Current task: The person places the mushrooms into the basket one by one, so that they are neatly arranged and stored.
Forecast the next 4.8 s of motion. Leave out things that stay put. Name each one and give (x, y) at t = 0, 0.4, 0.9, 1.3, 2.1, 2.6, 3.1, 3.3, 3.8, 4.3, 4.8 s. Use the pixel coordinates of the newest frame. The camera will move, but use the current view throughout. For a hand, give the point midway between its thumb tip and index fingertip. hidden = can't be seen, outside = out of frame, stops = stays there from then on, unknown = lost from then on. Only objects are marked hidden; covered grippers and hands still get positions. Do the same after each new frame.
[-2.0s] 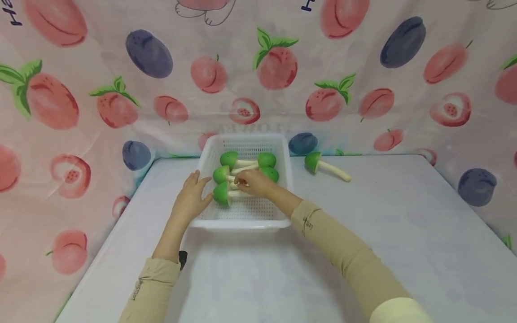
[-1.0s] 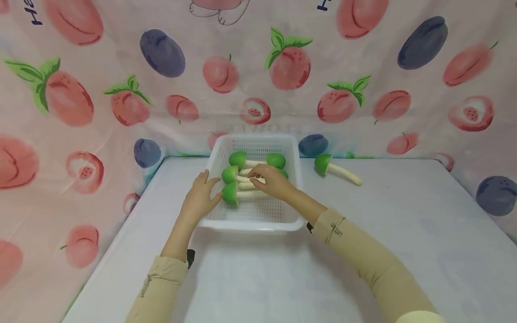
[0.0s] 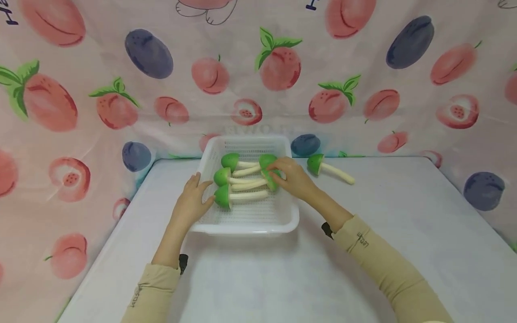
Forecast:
green-capped toy mushroom: (326, 167) (326, 167) (326, 167) (326, 167) (311, 165) (317, 163) (323, 156) (324, 155) (324, 157) (324, 161) (330, 172)
right hand: (269, 172) (290, 161) (306, 157) (310, 157) (314, 160) (314, 160) (317, 154) (318, 150) (319, 145) (323, 144) (325, 149)

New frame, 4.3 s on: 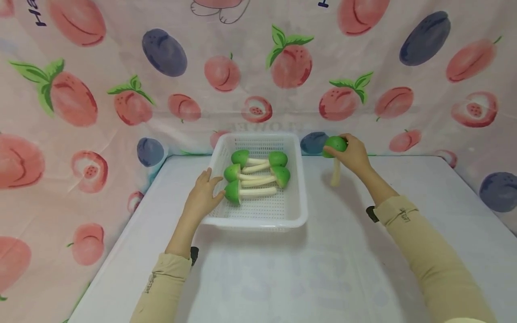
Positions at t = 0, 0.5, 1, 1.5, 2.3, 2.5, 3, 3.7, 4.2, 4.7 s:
green-capped toy mushroom: (336, 153) (342, 159) (356, 165) (385, 169) hidden hidden (299, 184) (277, 186) (270, 192) (261, 193)
right hand: (333, 142) (335, 147) (339, 149) (339, 148) (333, 154) (321, 158) (297, 167) (279, 179) (275, 186) (270, 186)

